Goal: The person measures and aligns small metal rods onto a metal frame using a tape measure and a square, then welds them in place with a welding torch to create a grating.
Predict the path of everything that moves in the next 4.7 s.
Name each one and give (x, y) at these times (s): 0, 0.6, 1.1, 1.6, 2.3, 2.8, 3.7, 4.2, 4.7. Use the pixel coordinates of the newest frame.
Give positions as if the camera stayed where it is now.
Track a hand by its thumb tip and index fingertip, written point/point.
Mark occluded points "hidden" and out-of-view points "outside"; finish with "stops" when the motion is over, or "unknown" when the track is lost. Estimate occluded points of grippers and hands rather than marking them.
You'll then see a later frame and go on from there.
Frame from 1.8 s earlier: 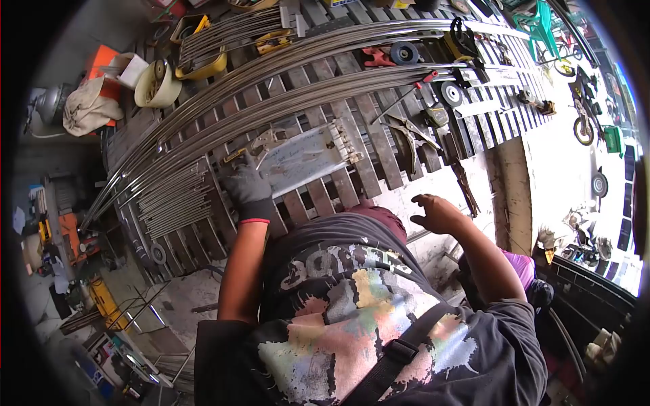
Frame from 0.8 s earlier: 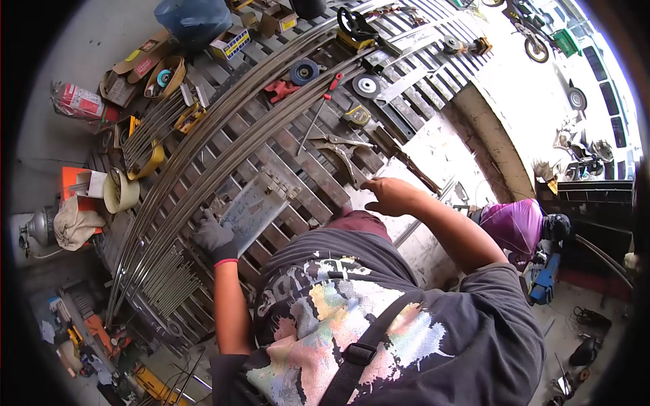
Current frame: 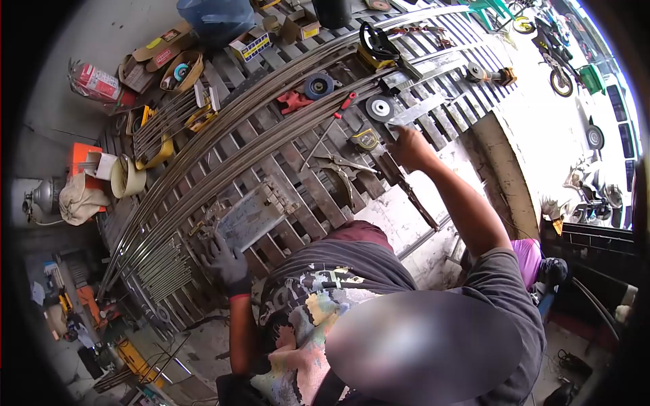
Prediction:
flat metal jig plate: (251, 216) (251, 216) (251, 216) (251, 216) (251, 216) (251, 216) (261, 210) (274, 227) (272, 229)
short metal angle piece: (408, 67) (407, 63) (423, 92) (343, 189) (253, 224) (198, 182) (202, 188) stops
short metal angle piece: hidden hidden hidden hidden (294, 219) (310, 225) (283, 183) (293, 195) (295, 199)
left hand: (234, 248)/(214, 233) (273, 293)/(257, 286) (273, 284)/(259, 273) (337, 204)/(339, 204) (269, 234)/(270, 236) (203, 186)/(198, 192) (271, 223)/(244, 195) (283, 243)/(261, 211) (285, 245)/(262, 212)
right hand: (389, 146)/(392, 133) (412, 73)/(410, 68) (424, 104)/(424, 111) (351, 193)/(350, 184) (305, 237)/(296, 215) (319, 239)/(314, 219) (286, 198)/(289, 190) (297, 203)/(297, 198) (301, 205)/(295, 208)

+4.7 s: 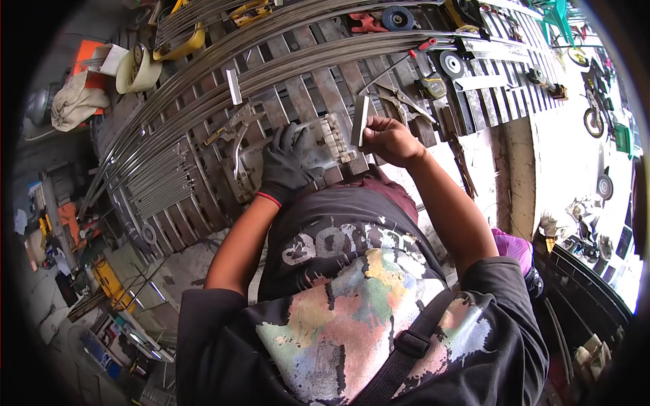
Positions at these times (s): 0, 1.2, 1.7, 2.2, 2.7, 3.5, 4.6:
flat metal jig plate: (305, 150) (301, 151) (306, 150) (307, 147) (305, 143) (310, 136) (306, 149)
short metal angle piece: (360, 120) (383, 137) (364, 135) (363, 147) (385, 174) (410, 183) (344, 123)
left hand: (322, 171)/(305, 126) (321, 168)/(309, 133) (308, 165)/(299, 131) (313, 158)/(309, 128) (310, 163)/(300, 125) (315, 160)/(305, 129) (306, 159)/(301, 128)
right hand: (365, 129)/(356, 130) (388, 129)/(380, 135) (378, 121)/(366, 134) (367, 145)/(369, 143) (383, 169)/(389, 174) (410, 195)/(411, 194) (345, 141)/(351, 139)

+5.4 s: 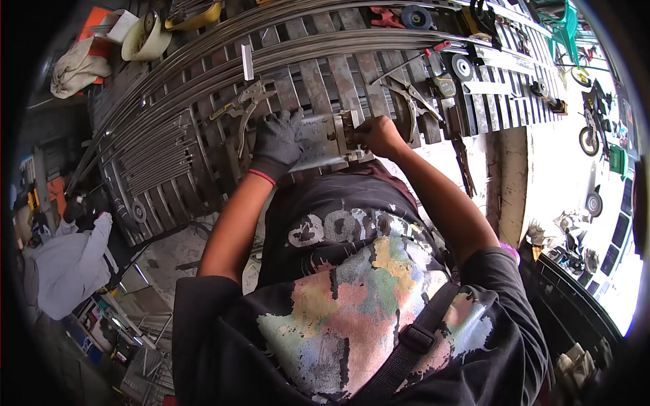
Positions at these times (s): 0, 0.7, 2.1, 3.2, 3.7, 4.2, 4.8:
flat metal jig plate: (313, 143) (313, 150) (332, 158) (312, 164) stops
short metal angle piece: (356, 125) (356, 127) (363, 133) (364, 143) stops
metal locking pliers: (411, 100) (411, 100) (409, 97) (382, 182) (380, 176) stops
left hand: (310, 142)/(298, 107) (298, 163)/(304, 134) (357, 127)/(360, 109) (344, 129)/(358, 121) stops
right hand: (354, 136)/(355, 136) (358, 140)/(360, 140) (411, 118)/(434, 94) (392, 202)/(389, 210) (385, 189)/(380, 195) (387, 190)/(383, 198) (382, 197)/(373, 191)

